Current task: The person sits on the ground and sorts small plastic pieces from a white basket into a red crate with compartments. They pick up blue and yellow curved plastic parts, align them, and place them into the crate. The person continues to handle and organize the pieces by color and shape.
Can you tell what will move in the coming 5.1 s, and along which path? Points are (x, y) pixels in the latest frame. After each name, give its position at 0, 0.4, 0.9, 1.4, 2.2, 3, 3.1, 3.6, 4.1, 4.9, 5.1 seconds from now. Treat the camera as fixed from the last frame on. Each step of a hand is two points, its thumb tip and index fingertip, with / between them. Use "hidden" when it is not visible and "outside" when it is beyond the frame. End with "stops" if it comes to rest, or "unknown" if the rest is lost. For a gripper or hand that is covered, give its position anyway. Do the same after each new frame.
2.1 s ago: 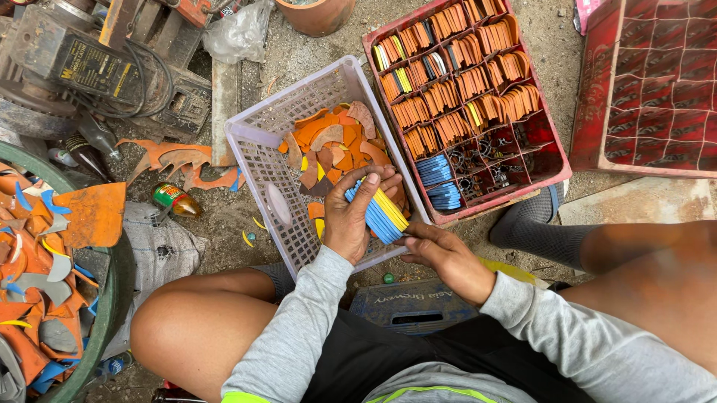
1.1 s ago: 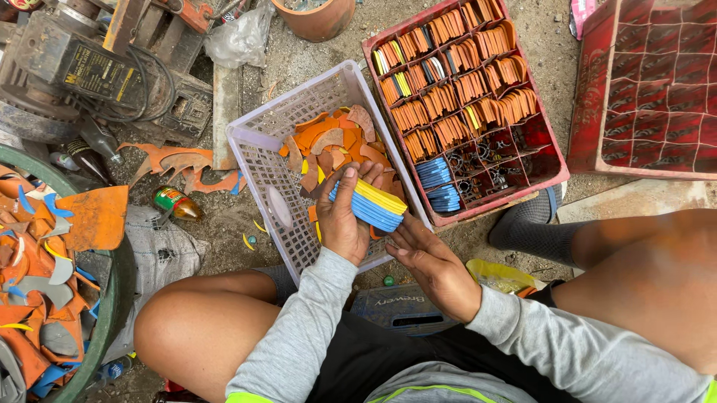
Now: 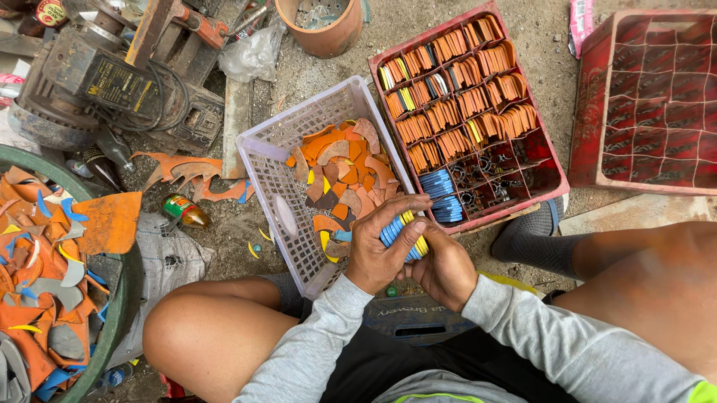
stack of blue curved plastic pieces: (397, 233) (397, 238) (391, 242) (403, 268) (397, 268) (390, 263) (385, 252) (288, 205) (370, 230) stops
stack of yellow curved plastic pieces: (414, 234) (413, 232) (408, 242) (420, 272) (414, 272) (408, 267) (404, 255) (290, 183) (395, 219) (477, 160) (531, 159)
left hand: (423, 223)/(423, 203) (394, 215)/(404, 184) (422, 244)/(426, 236) (429, 262)/(433, 253) (423, 271)/(432, 254) (415, 264)/(424, 242) (410, 246)/(412, 232) (245, 171)/(266, 163) (381, 205)/(392, 198) (373, 197)/(386, 197) (373, 199)/(385, 199)
right hand: (423, 218)/(396, 222) (427, 219)/(400, 224) (447, 199)/(426, 177) (418, 288)/(396, 223) (430, 264)/(398, 230) (426, 259)/(396, 228) (433, 242)/(409, 200) (417, 215)/(408, 182) (398, 253)/(415, 231) (476, 193)/(494, 175) (523, 179)/(537, 168)

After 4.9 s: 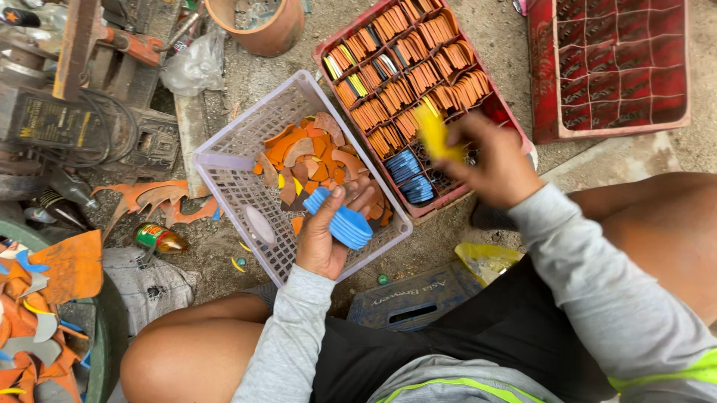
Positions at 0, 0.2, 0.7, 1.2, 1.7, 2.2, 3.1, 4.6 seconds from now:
stack of blue curved plastic pieces: (339, 219) (340, 221) (352, 229) (385, 230) (383, 228) (387, 233) (364, 189) (458, 163)
stack of yellow curved plastic pieces: (435, 134) (492, 123) (485, 131) (496, 140) stops
left hand: (338, 190)/(353, 188) (338, 192)/(353, 190) (372, 210)/(372, 217) (393, 249)/(380, 238) (395, 253)/(382, 221) (401, 257)/(383, 240) (374, 207)/(380, 193) (314, 190)/(303, 187)
right hand: (442, 168)/(456, 147) (489, 145)/(500, 131) (466, 149)/(488, 124) (380, 238)/(373, 216) (393, 215)/(389, 213) (385, 214)/(386, 213) (381, 223)/(374, 185) (462, 195)/(478, 158)

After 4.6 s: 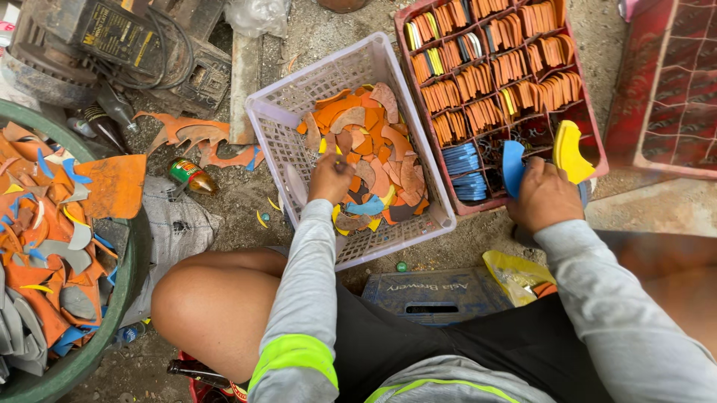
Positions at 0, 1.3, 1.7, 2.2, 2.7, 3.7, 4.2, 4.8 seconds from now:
yellow curved plastic piece: hidden hidden hidden (425, 172) (440, 168) (428, 187) (413, 182) (409, 184)
yellow curved plastic piece: hidden hidden hidden hidden hidden (407, 200) (409, 184) (404, 187)
left hand: (355, 163)/(343, 157) (345, 196)/(337, 195) (332, 195)/(329, 193) (406, 160)/(407, 147) (375, 203)/(369, 192) (393, 197)/(393, 196) (394, 173)/(391, 155) (379, 160)/(385, 154)
right hand: (508, 202)/(536, 167) (479, 205)/(476, 167) (463, 217)/(464, 186) (434, 189)/(443, 157) (447, 177)/(450, 176) (434, 191)/(431, 177) (414, 204)/(420, 183) (433, 184)/(412, 179)

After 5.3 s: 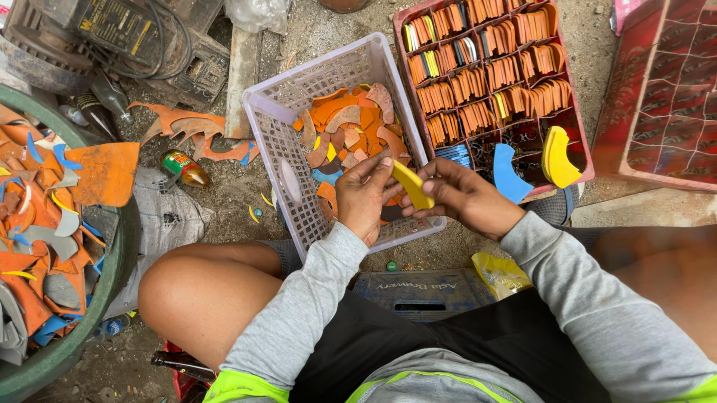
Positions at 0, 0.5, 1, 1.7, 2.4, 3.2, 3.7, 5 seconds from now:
yellow curved plastic piece: (412, 185) (411, 181) (332, 155) (294, 166) (379, 184) (388, 192) (380, 176) (361, 179)
yellow curved plastic piece: (409, 188) (407, 184) hidden hidden (375, 186) (384, 194) (377, 179) hidden
pale yellow curved plastic piece: (377, 197) (377, 197) (377, 197) (385, 189) (396, 175) (392, 191) (385, 173) (428, 149)
left hand: (387, 162)/(390, 155) (389, 163)/(390, 147) (304, 138)/(307, 112) (267, 151)/(269, 120) (370, 161)/(369, 133) (369, 163)/(379, 155) (355, 154)/(361, 143) (348, 155)/(348, 137)
right hand: (427, 185)/(416, 184) (427, 190)/(416, 184) (411, 204)/(406, 195) (375, 209)/(378, 202) (400, 170)/(402, 146) (408, 191)/(386, 174) (399, 206)/(400, 172) (460, 152)/(457, 152)

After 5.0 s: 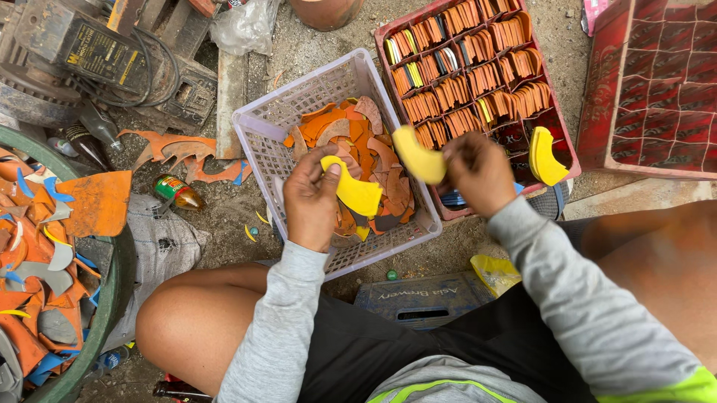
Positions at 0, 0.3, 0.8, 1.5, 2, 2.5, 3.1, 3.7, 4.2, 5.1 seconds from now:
yellow curved plastic piece: (354, 190) (375, 198) (382, 181) (556, 144) hidden hidden hidden hidden hidden hidden
yellow curved plastic piece: hidden hidden (380, 183) (552, 146) hidden hidden hidden hidden hidden hidden
pale yellow curved plastic piece: (418, 157) (438, 100) (440, 88) stops
yellow curved plastic piece: hidden hidden hidden hidden hidden hidden (365, 216) (393, 206) (431, 170) (423, 173)
left hand: (340, 169)/(339, 150) (363, 178)/(359, 158) (363, 172)/(371, 160) (383, 188)/(373, 158) (385, 191)/(382, 167) (350, 171)/(352, 164) (361, 232)/(353, 213) (402, 197)/(403, 192) (368, 208)/(371, 195) (380, 158)/(374, 154)
right hand: (449, 157)/(446, 158) (454, 108)/(465, 98) (397, 208)/(399, 194) (537, 165)/(558, 148) (529, 179)/(548, 157) (539, 166)/(572, 155) (478, 184)/(489, 161) (417, 199)/(422, 163) (450, 178)/(452, 161) (429, 178)/(428, 160)

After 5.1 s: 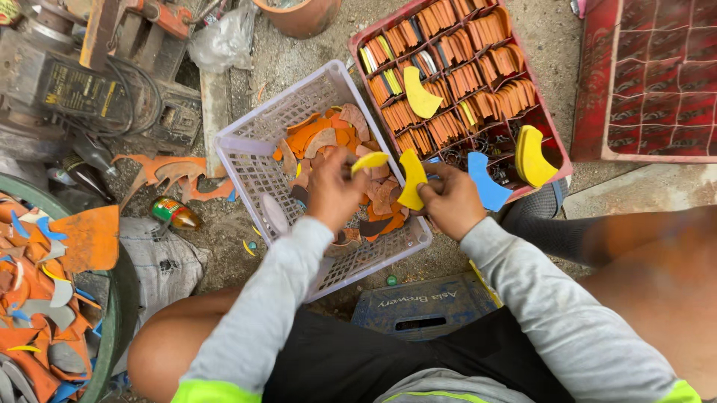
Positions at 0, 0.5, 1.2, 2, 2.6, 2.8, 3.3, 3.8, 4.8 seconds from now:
yellow curved plastic piece: (412, 179) (399, 189) (366, 207) (549, 137) hidden hidden hidden hidden hidden
yellow curved plastic piece: (369, 162) (392, 182) (363, 207) (545, 139) hidden hidden hidden hidden hidden
yellow curved plastic piece: hidden hidden hidden hidden hidden (307, 180) (317, 189) (323, 194) (457, 175)
left hand: (366, 169)/(359, 165) (377, 210)/(367, 191) (342, 187)/(348, 170) (352, 189)/(358, 174) (290, 168)/(298, 157) (246, 159)/(248, 151) (319, 162)/(296, 156) (320, 177)/(311, 174) (301, 192)/(301, 176)
right hand: (418, 184)/(417, 165) (400, 202)/(394, 179) (382, 245)/(378, 219) (532, 161)/(552, 146) (524, 167)/(547, 149) (531, 160)/(568, 146) (457, 194)/(463, 176) (422, 208)/(426, 193) (449, 177)/(455, 166)

